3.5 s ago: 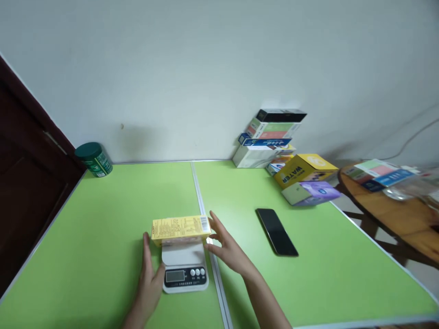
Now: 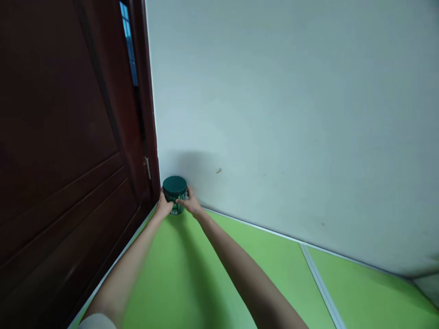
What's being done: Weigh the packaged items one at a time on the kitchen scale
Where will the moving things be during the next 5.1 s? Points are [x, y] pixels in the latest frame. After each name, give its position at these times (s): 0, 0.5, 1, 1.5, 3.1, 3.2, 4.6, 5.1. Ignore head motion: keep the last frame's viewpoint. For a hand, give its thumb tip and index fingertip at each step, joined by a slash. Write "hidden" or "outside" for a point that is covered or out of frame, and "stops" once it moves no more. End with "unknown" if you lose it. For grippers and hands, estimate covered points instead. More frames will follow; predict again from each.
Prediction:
green round jar: [175, 195] [243, 274] outside outside outside outside outside outside
left hand: [174, 198]/[168, 186] outside/[215, 252] outside outside unknown
right hand: [173, 200]/[182, 184] [256, 316]/[251, 250] unknown

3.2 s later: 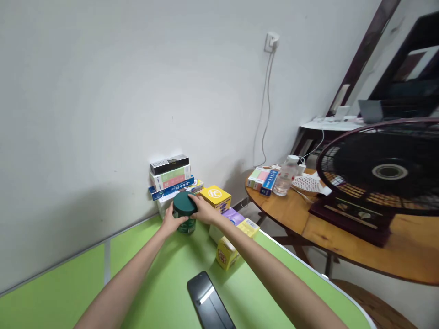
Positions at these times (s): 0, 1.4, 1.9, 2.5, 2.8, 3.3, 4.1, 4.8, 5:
long yellow snack box: [237, 244] [237, 244] [237, 244] [237, 244] [241, 244] [211, 281] outside outside outside
left hand: [188, 217]/[177, 200] outside outside outside [241, 282]/[210, 244] outside/[169, 274] outside outside outside
right hand: [191, 218]/[187, 194] outside outside [248, 303]/[247, 273] [255, 244]/[255, 226] [249, 322]/[244, 267] outside outside outside

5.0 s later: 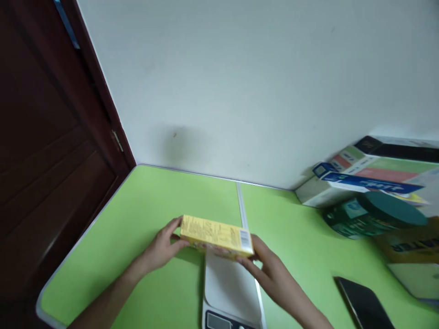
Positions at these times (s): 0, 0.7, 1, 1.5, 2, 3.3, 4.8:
long yellow snack box: [217, 238] [149, 164] stops
purple tissue pack: [417, 280] [417, 280] [417, 280] [417, 280] [417, 280] [247, 270] [140, 173]
left hand: [187, 240]/[190, 217] [141, 160]/[140, 159] [140, 160]/[138, 159] [181, 214]/[187, 210] outside [225, 306]/[224, 250] [132, 181]/[133, 169]
right hand: [238, 250]/[231, 230] [157, 165]/[159, 161] [158, 167]/[161, 160] [202, 232]/[197, 221] outside outside/[290, 284] [144, 190]/[152, 170]

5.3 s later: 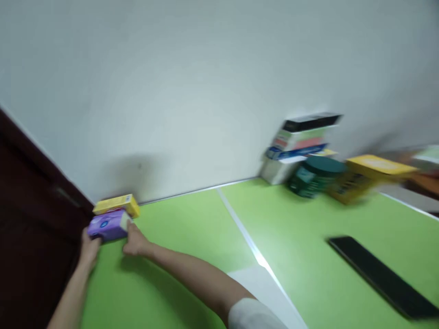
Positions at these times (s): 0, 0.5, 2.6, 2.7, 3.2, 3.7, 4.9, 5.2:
yellow WATER carton: [367, 178] [367, 178] [278, 302] [278, 302] [299, 303] [140, 289] [101, 248] [101, 248]
right hand: [121, 254]/[126, 222] [330, 280]/[306, 262] outside/[319, 300] outside/[345, 299] outside/[308, 295] outside/[161, 263] [235, 327]/[198, 284] [413, 311]/[334, 278]

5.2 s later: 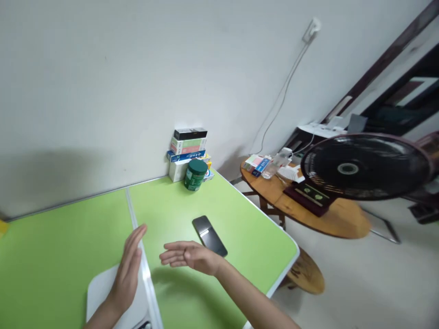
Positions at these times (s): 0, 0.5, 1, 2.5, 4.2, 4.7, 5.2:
green round jar: [195, 175] [200, 173] [200, 183] [96, 295] hidden hidden hidden
slim black and white box: [190, 133] [190, 133] [190, 133] [190, 133] [190, 133] [193, 131] [197, 142]
left hand: [140, 245]/[146, 227] [200, 174]/[195, 170] [191, 180]/[189, 175] outside/[52, 314] [149, 225]/[148, 205] unknown
right hand: [183, 255]/[164, 247] [222, 168]/[210, 168] [218, 176]/[205, 171] [128, 306]/[117, 270] [182, 208]/[166, 215] [213, 126]/[208, 127] [227, 138]/[213, 137]

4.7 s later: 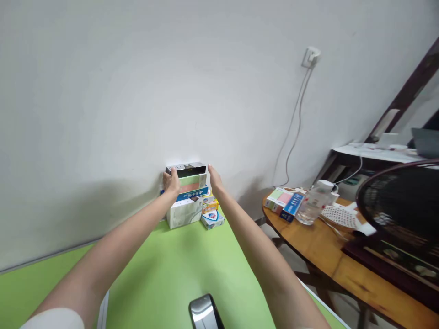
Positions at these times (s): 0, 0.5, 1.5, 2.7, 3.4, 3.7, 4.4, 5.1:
slim black and white box: [187, 169] [181, 185] outside hidden hidden outside outside outside
right hand: [208, 164]/[203, 164] [214, 183]/[200, 179] outside unknown

